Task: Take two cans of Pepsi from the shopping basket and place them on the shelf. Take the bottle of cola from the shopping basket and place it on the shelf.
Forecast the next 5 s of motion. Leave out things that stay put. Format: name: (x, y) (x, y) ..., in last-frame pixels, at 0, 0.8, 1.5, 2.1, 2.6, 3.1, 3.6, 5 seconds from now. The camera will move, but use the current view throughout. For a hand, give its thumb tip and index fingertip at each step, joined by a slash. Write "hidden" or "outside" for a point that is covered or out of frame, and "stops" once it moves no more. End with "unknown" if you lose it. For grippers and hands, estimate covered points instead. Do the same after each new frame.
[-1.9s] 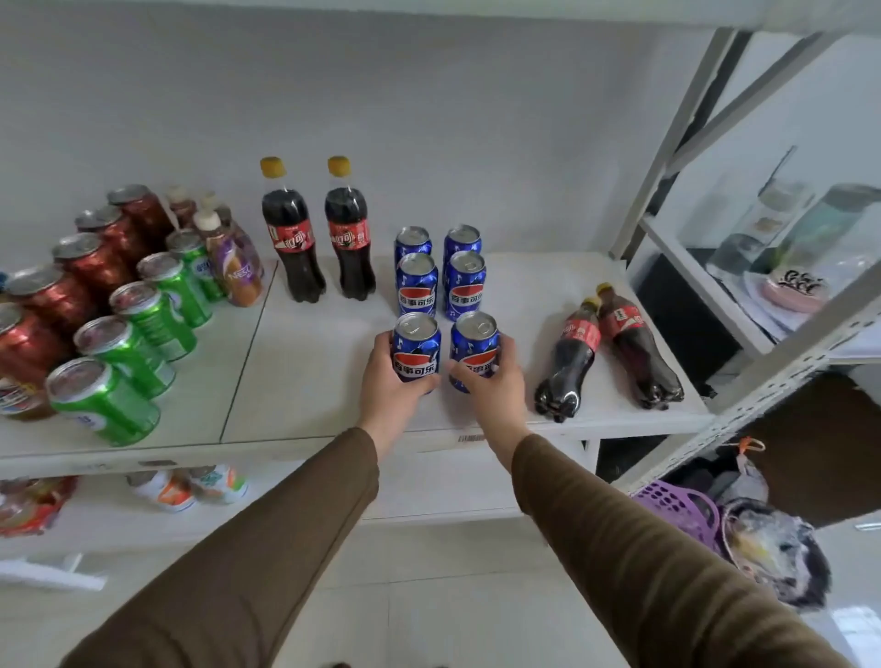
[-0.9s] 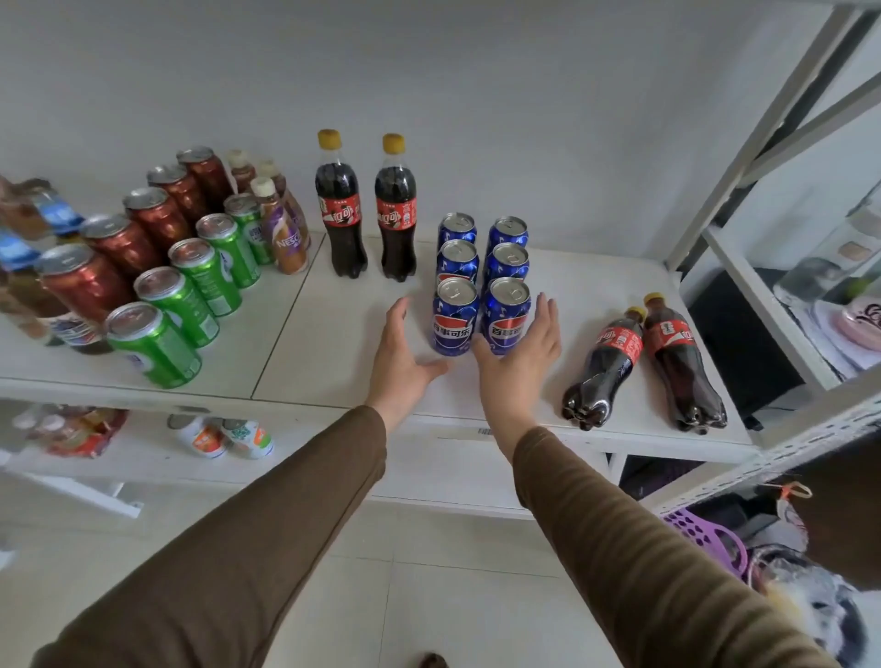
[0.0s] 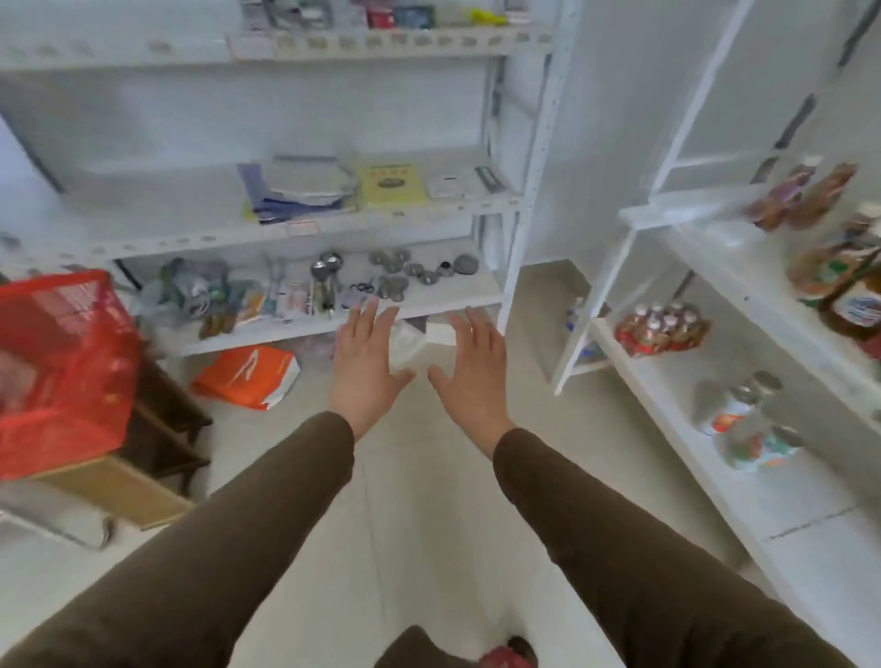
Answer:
cola bottle with yellow cap: hidden hidden (43, 320) (92, 356) (97, 360) (7, 305) (71, 227) outside
left hand: (412, 371)/(392, 307) (43, 356)/outside outside (42, 377)/(42, 353) (39, 386)/(38, 362) outside (34, 248)/(46, 216) outside
right hand: (431, 367)/(453, 315) (63, 333)/(69, 295) (26, 352)/(40, 328) (102, 352)/(89, 360) (110, 361)/(91, 369) outside/(21, 298) (59, 223)/(80, 222) outside

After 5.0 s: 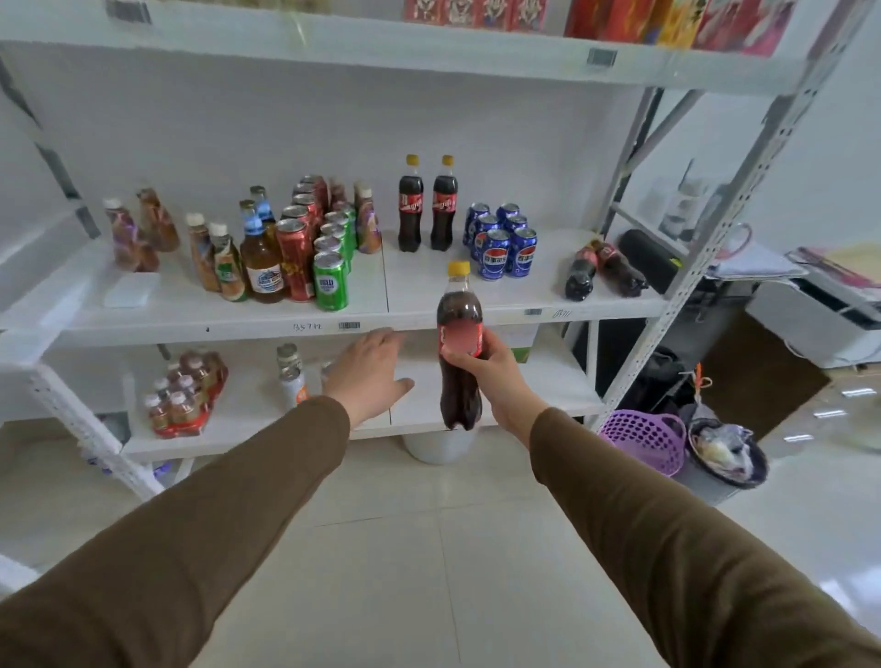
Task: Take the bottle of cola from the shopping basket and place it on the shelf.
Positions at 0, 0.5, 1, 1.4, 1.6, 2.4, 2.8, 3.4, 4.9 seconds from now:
cola bottle with yellow cap: (460, 347) (442, 235) (417, 220) stops
cola bottle with yellow cap: (582, 270) (582, 270) (582, 270) (582, 270) (582, 270) (583, 271) (585, 261) (496, 199) (424, 234)
cola bottle with yellow cap: (618, 269) (618, 269) (618, 269) (618, 269) (618, 269) (616, 268) (616, 257) (528, 196) (453, 213)
left hand: (412, 378)/(403, 330) (422, 280)/(412, 252) (418, 256)/(405, 239) (423, 258)/(413, 237) (452, 247)/(444, 225) (598, 267)/(570, 266) (601, 267)/(576, 257) (514, 201)/(486, 190) (446, 245)/(417, 228)
right hand: (442, 353)/(456, 336) (433, 242)/(441, 229) (411, 227)/(417, 215) (412, 226)/(421, 211) (440, 204)/(451, 187) (606, 264)/(621, 261) (602, 262)/(615, 256) (519, 199)/(525, 196) (445, 239)/(464, 215)

